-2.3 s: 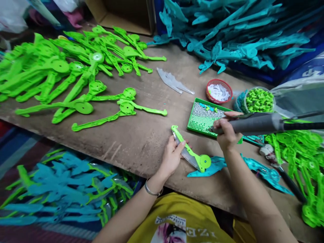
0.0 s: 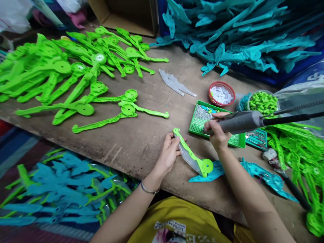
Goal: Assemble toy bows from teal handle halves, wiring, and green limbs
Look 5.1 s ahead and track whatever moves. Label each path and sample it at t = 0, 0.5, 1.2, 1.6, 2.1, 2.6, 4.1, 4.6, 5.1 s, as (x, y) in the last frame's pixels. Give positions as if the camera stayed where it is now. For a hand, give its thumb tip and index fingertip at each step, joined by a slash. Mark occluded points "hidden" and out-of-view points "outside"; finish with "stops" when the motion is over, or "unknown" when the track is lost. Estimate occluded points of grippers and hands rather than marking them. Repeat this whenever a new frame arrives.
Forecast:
grey electric screwdriver: (241, 122) (260, 118) (200, 110) (217, 108) (264, 135) (251, 127) stops
green bow limb with clear blade: (192, 155) (192, 157) (189, 157) (193, 159) (195, 153) (176, 146) (157, 147) stops
teal bow handle half: (246, 169) (246, 169) (246, 169) (246, 169) (255, 175) (232, 174) (226, 173) (217, 170) (209, 172)
green bow limb half: hidden hidden hidden hidden hidden hidden (287, 190) (275, 187) (265, 185)
left hand: (182, 135)/(177, 136) (188, 138)/(178, 135) (187, 139)/(179, 132) (187, 140)/(180, 132) (214, 178)/(219, 160) (186, 171)/(196, 153) (216, 180)/(226, 163) (205, 175)/(214, 163) (197, 177)/(208, 164)
right hand: (211, 120)/(214, 116) (212, 118)/(215, 113) (169, 120)/(174, 118) (181, 122)/(184, 113) (234, 138)/(239, 128) (295, 175)/(288, 166) (283, 181)/(273, 181) (265, 180)/(265, 178) (255, 177)/(259, 175)

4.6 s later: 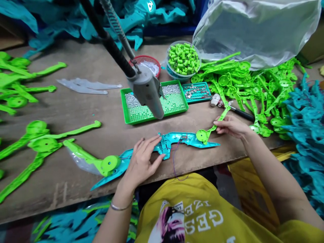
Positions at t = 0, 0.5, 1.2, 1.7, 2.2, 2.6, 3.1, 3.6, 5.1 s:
teal bow handle half: (163, 144) (153, 151) (151, 151) (146, 150) (137, 153) (137, 153) (137, 153) (137, 153) (127, 154)
green bow limb half: (214, 127) (207, 129) (201, 132) (194, 130) (194, 130) (194, 130) (194, 130) (194, 130) (187, 147)
thin red and blue wire: (174, 164) (174, 164) (174, 164) (174, 164) (175, 159) (178, 166) (175, 144) (196, 141) (164, 139)
left hand: (163, 154)/(163, 139) (154, 160)/(155, 145) (152, 159)/(151, 143) (146, 158)/(147, 143) (178, 173)/(177, 173) (167, 161)/(172, 157) (164, 135)/(164, 134) (183, 147)/(186, 132) (194, 165)/(188, 148)
right hand: (213, 125)/(216, 122) (205, 127)/(210, 123) (204, 130)/(212, 139) (173, 201)/(169, 189) (173, 167)/(174, 163) (175, 161)/(172, 163) (189, 160)/(178, 147) (201, 139)/(201, 140) (190, 143)/(184, 141)

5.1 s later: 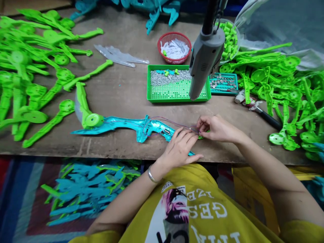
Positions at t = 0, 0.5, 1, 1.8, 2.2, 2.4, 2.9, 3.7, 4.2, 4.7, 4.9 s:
green bow limb half: (200, 136) (197, 138) (201, 135) (205, 134) (206, 133) (206, 133) (209, 131) stops
right hand: (204, 133)/(198, 130) (203, 132)/(196, 130) (207, 134)/(199, 131) (202, 133)/(198, 129) (210, 137)/(208, 136) (211, 134)/(210, 134) (217, 130)/(216, 130) (215, 133)/(213, 133) (217, 131)/(217, 129) (219, 137)/(218, 135) (219, 134)/(218, 134)

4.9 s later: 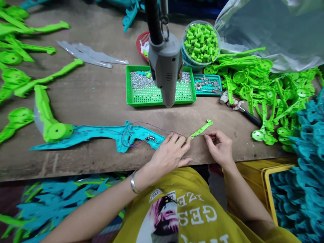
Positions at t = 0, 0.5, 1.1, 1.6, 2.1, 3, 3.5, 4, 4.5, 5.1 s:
left hand: (190, 159)/(190, 139) (190, 159)/(190, 139) (190, 159)/(189, 139) (191, 159)/(190, 139) (190, 158)/(190, 139) (190, 159)/(190, 139) (197, 155)/(196, 138) stops
right hand: (207, 136)/(205, 136) (205, 132)/(201, 131) (206, 139)/(205, 140) (205, 131)/(201, 132) (205, 132)/(203, 133) (204, 135)/(203, 136) (203, 133)/(203, 132) (208, 131)/(205, 131) (207, 129)/(204, 130) (206, 130)/(204, 130)

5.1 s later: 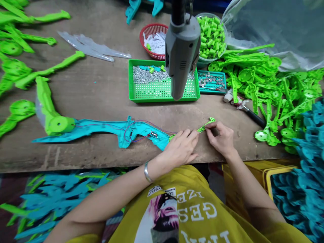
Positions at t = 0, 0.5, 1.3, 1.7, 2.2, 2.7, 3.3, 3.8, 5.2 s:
green bow limb half: (201, 129) (201, 129) (189, 140) (195, 135) (192, 138) (195, 135) (195, 136) (191, 138) (189, 138)
thin red and blue wire: (162, 129) (162, 128) (155, 123) (159, 129) (144, 139) (145, 137) (145, 146) (145, 138) (184, 139)
left hand: (197, 154)/(198, 134) (197, 154)/(198, 135) (185, 136)/(183, 136) (189, 145)/(188, 146) (186, 145)/(185, 141) (191, 139)/(188, 143) (186, 144)/(188, 141) (183, 141)/(180, 145) (167, 142)/(167, 144)
right hand: (208, 129)/(207, 129) (206, 134)/(202, 136) (195, 136)/(191, 137) (195, 136)/(190, 137) (194, 135)/(191, 136) (195, 136)/(190, 136) (192, 135)/(190, 136) stops

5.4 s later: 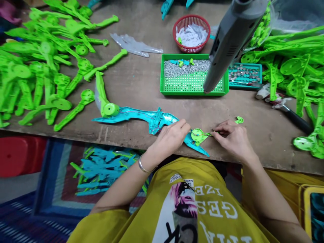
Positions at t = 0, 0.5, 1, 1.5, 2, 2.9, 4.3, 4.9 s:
green bow limb half: (211, 134) (210, 133) (215, 131) (214, 131) (215, 131) (217, 131) (214, 132) (215, 133)
left hand: (188, 131)/(186, 133) (186, 133)/(185, 137) (185, 136)/(184, 137) (182, 125)/(181, 130) (181, 125)/(183, 130) (189, 121)/(189, 122) (179, 128)/(188, 122) (193, 140)/(207, 129)
right hand: (213, 132)/(212, 132) (213, 132)/(212, 132) (194, 138)/(189, 135) (191, 139)/(186, 133) (190, 140)/(186, 134) (188, 139)/(187, 137) unknown

